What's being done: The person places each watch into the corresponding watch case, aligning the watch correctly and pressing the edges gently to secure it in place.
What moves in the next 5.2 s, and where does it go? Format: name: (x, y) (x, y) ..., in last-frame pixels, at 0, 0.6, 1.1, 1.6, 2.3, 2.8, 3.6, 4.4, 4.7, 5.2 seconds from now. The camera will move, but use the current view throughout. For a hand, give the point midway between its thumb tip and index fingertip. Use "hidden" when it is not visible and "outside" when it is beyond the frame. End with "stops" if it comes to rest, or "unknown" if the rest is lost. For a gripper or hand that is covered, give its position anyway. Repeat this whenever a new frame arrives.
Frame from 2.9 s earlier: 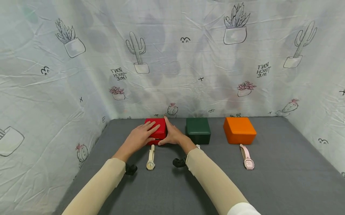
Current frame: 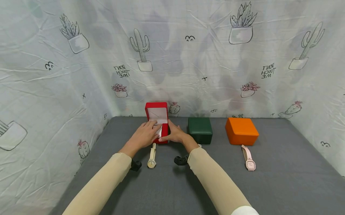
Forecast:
white watch cushion: (159, 132) (157, 132) (157, 131) (154, 133) (145, 140) (142, 145) (142, 146) (147, 142) (154, 139) (165, 137)
cream watch with round face: (151, 159) (151, 159) (151, 159) (151, 159) (151, 159) (151, 159) (151, 160) (153, 152) (160, 145) (171, 138)
left hand: (158, 132) (159, 134) (159, 132) (157, 133) (146, 142) (143, 146) (143, 147) (148, 145) (155, 141) (165, 137)
right hand: (160, 128) (160, 128) (160, 128) (160, 134) (150, 152) (147, 157) (149, 154) (155, 145) (162, 140) (171, 135)

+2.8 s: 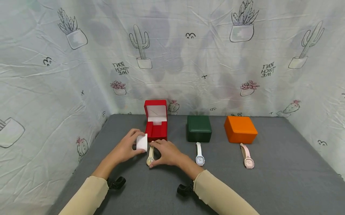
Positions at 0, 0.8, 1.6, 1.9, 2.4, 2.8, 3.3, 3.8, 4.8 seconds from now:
white watch cushion: (142, 143) (142, 143) (147, 140) (154, 137) (165, 135) (168, 136) stops
cream watch with round face: (150, 158) (151, 158) (152, 151) (160, 143) (171, 136) (174, 133) stops
left hand: (142, 145) (143, 145) (147, 143) (154, 139) (165, 135) (169, 136) (170, 134) stops
right hand: (147, 155) (149, 152) (155, 144) (162, 138) (171, 133) (174, 133) stops

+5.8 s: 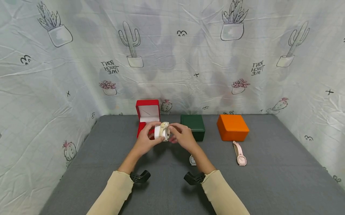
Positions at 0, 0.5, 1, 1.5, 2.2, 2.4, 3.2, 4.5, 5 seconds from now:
white watch cushion: (160, 133) (164, 129) (164, 127) (165, 133) (166, 135) (165, 135) (166, 135) (172, 140) (173, 142)
cream watch with round face: (164, 129) (171, 132) (172, 128) (176, 144) (179, 158) (179, 158) (182, 149) (183, 134) (186, 140)
left hand: (160, 131) (164, 131) (161, 128) (162, 132) (163, 135) (163, 135) (164, 135) (169, 139) (173, 141)
right hand: (166, 127) (167, 123) (170, 122) (170, 123) (172, 133) (174, 151) (176, 148) (180, 134) (181, 135)

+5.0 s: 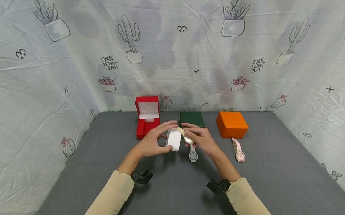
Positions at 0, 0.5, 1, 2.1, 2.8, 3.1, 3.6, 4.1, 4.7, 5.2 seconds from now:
white watch cushion: (173, 139) (173, 138) (167, 127) (174, 131) (177, 134) (179, 136) (180, 135) (180, 134) (169, 130) (154, 124)
cream watch with round face: (187, 137) (184, 136) (175, 125) (179, 131) (181, 133) (181, 135) (182, 134) (182, 133) (170, 128) (154, 123)
left hand: (173, 138) (173, 136) (165, 124) (170, 128) (173, 131) (175, 132) (175, 132) (177, 134) (166, 131) (151, 125)
right hand: (182, 132) (180, 131) (178, 135) (177, 131) (178, 135) (176, 136) (178, 133) stops

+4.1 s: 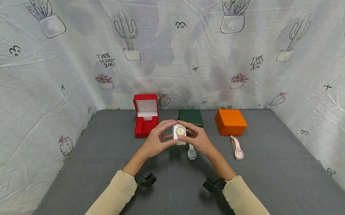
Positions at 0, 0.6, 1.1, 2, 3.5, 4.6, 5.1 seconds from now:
red watch box: (146, 116) (146, 116) (146, 116) (146, 116) (147, 117) (147, 122) (147, 124)
white watch cushion: (179, 133) (168, 129) (153, 122) (147, 124) stops
cream watch with round face: (181, 132) (168, 127) (152, 121) (147, 123) (147, 126) stops
left hand: (175, 132) (164, 129) (149, 123) (143, 123) (143, 101) (143, 111) (144, 122)
right hand: (177, 130) (178, 128) (177, 129) (159, 129) (149, 133) (154, 125) (155, 123)

